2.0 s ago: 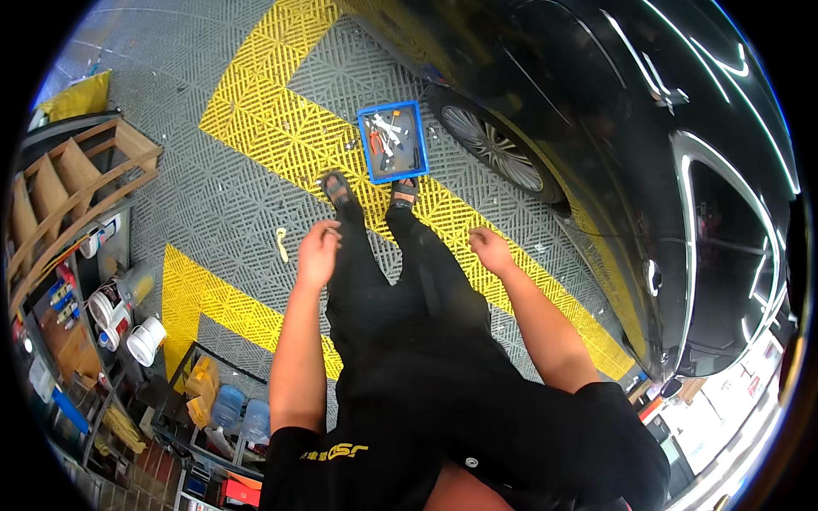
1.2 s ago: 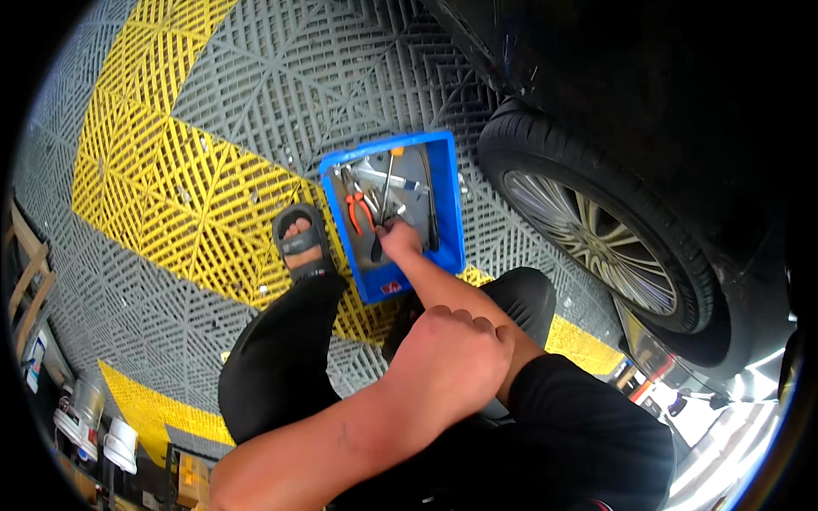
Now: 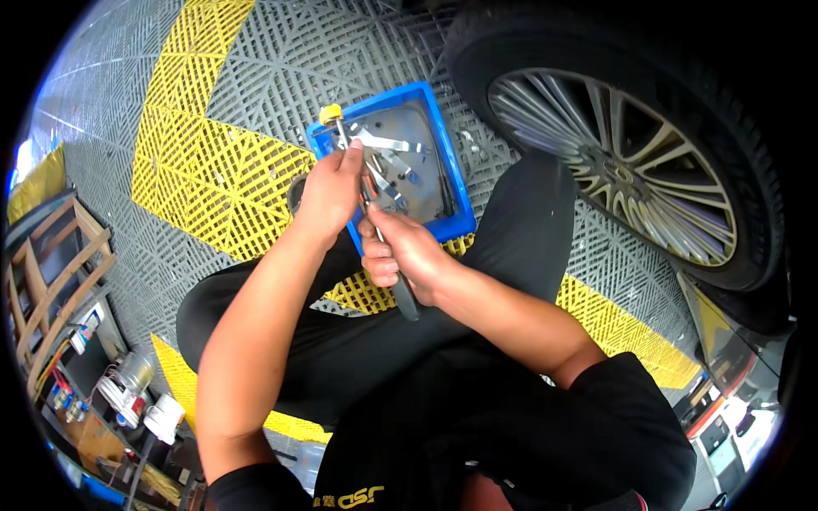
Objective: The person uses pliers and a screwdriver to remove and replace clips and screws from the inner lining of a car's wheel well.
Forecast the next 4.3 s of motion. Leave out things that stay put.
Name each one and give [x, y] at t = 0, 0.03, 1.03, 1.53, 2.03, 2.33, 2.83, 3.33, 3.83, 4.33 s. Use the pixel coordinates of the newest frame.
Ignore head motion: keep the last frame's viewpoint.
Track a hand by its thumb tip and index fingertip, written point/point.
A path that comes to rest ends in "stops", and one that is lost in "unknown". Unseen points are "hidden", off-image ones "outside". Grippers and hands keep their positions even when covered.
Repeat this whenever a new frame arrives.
black-handled screwdriver: [387, 262] [391, 263] [446, 213] [451, 203] [454, 213] [478, 200] [436, 207] [420, 178] [415, 175] [412, 173]
stubby yellow-capped screwdriver: [332, 118] [335, 125] hidden hidden [390, 172] stops
left hand: [365, 155]/[367, 189] [366, 160]/[368, 190] [383, 132]/[407, 129] [379, 139]/[408, 146] [427, 175]/[425, 206] [447, 194]/[436, 217] [383, 124]/[397, 150] [337, 108]/[354, 98] [304, 95]/[330, 77] [304, 98]/[324, 78]
right hand: [376, 211]/[371, 240] [375, 216]/[375, 246] [446, 224]/[441, 197] [454, 215]/[448, 190] [467, 225]/[451, 209] [473, 216]/[456, 201] [444, 200]/[416, 191] [426, 189]/[403, 172] [424, 189]/[399, 172] [400, 194]/[391, 165]

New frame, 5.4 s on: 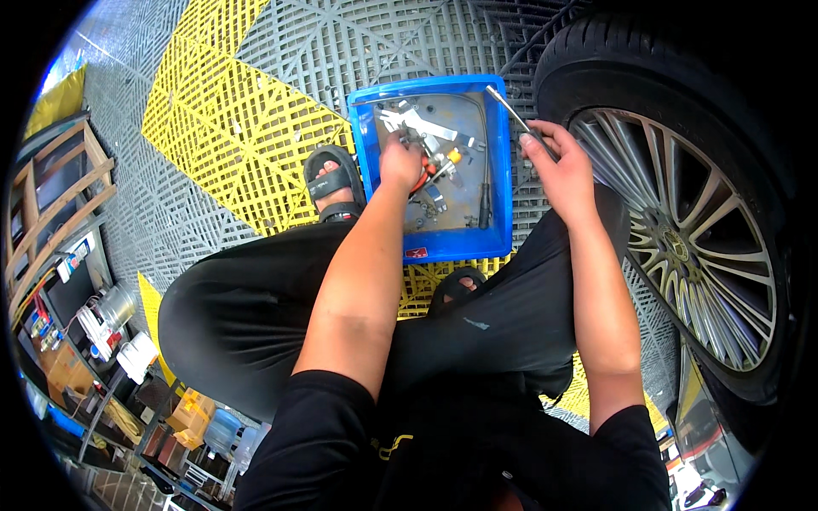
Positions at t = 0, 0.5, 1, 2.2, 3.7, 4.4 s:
black-handled screwdriver: [528, 129] [528, 132] [531, 133] [503, 138] [579, 70] [532, 63]
small metal screw: [489, 89] [491, 92] [496, 94] [451, 106] [634, 12] hidden
left hand: [415, 144]/[402, 135] [400, 121]/[381, 109] [403, 110]/[388, 118] [445, 95]/[452, 97] [654, 3]/outside unknown
right hand: [524, 140]/[529, 126] [525, 141]/[529, 128] [528, 144]/[533, 132] [506, 154]/[509, 135] [591, 107]/[580, 90] [547, 97]/[533, 78]

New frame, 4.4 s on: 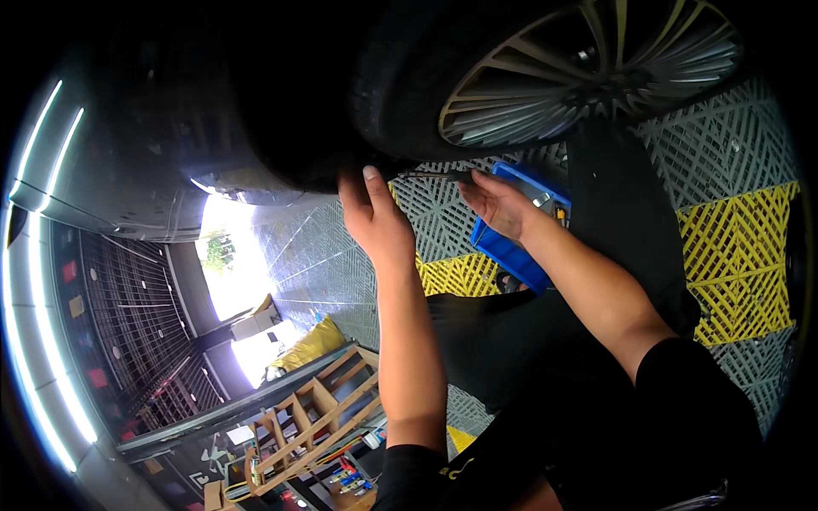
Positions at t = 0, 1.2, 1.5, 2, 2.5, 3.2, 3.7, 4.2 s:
left hand: [368, 165]/[353, 154] [446, 139]/[377, 109] [451, 142]/[374, 110] [456, 147]/[362, 115] [451, 147]/[353, 119] stops
right hand: [476, 171]/[465, 175] [398, 165]/[383, 164] [386, 169]/[372, 165] [379, 170]/[361, 163] [377, 170]/[358, 166] [381, 164]/[357, 158] [382, 165]/[357, 160] [386, 159]/[358, 153]

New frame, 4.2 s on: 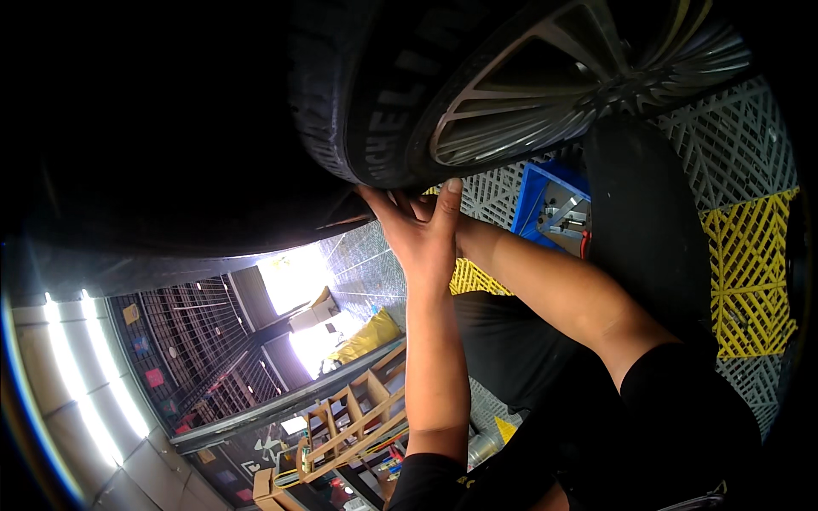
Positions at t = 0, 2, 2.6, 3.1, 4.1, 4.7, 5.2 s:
left hand: [462, 181]/[361, 160] [462, 173]/[374, 162] [454, 171]/[367, 163] [457, 174]/[370, 162] [464, 178]/[366, 169] [475, 164]/[368, 162] [479, 165]/[373, 155]
right hand: [402, 188]/[378, 180] [412, 188]/[386, 181] [408, 195]/[381, 189] [408, 194]/[381, 189] [408, 185]/[380, 184] [429, 172]/[393, 174] [429, 166]/[397, 172]

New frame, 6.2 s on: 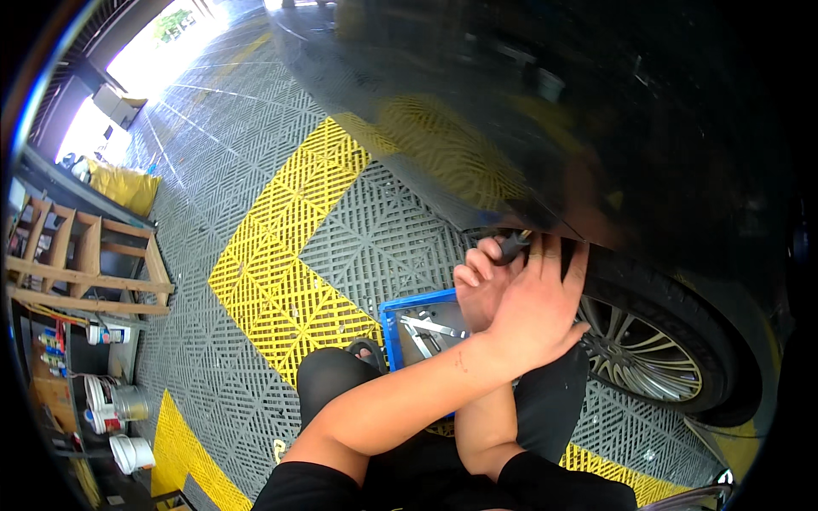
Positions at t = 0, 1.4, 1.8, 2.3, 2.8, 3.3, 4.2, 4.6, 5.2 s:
black-handled screwdriver: [510, 248] [508, 248] [502, 250] [504, 251] [522, 253] [476, 317] [440, 361] [422, 375] [422, 375]
left hand: [582, 322]/[578, 241] [584, 319]/[578, 240] [584, 323]/[572, 236] [594, 321]/[580, 235] [592, 326]/[584, 243] [564, 322]/[571, 234] [425, 322]/[429, 279] [434, 292]/[430, 251] [471, 290]/[470, 261]
right hand: [523, 249]/[498, 237] [520, 245]/[499, 248] [531, 240]/[506, 223] [530, 225]/[503, 244] [514, 232]/[497, 269] [451, 305]/[442, 309] [440, 370]/[445, 365] [434, 326]/[437, 321] [450, 313]/[447, 308]

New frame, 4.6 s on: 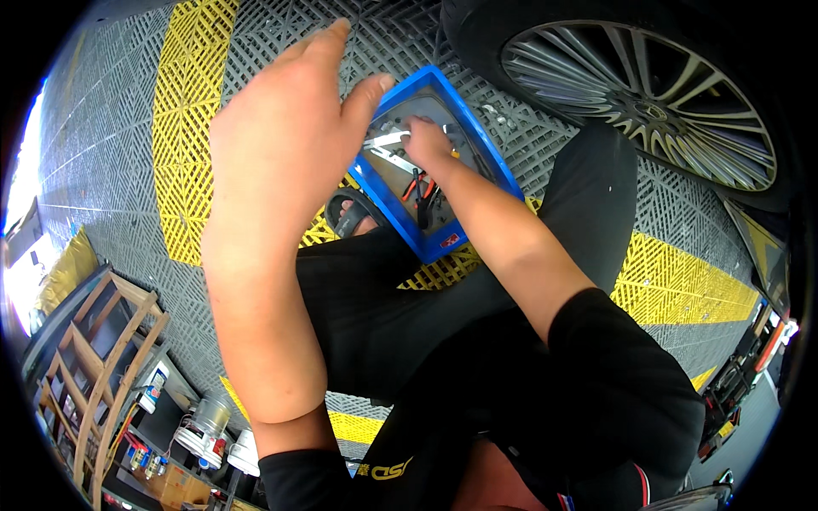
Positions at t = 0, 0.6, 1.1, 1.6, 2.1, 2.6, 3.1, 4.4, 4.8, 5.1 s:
left hand: [383, 82]/[343, 28] [443, 57]/[418, 21] [448, 74]/[417, 33] [434, 42]/[394, 15] [431, 31]/outside [487, 37]/outside [522, 12]/outside [430, 4]/outside [392, 74]/[398, 35] [354, 90]/[349, 81]
right hand: [407, 136]/[407, 128] [417, 112]/[411, 109] [392, 112]/[393, 112] [390, 137]/[383, 129] [379, 117]/[375, 111] [393, 17]/outside outside [394, 73]/[394, 66] [426, 133]/[418, 122] [440, 139]/[433, 131]

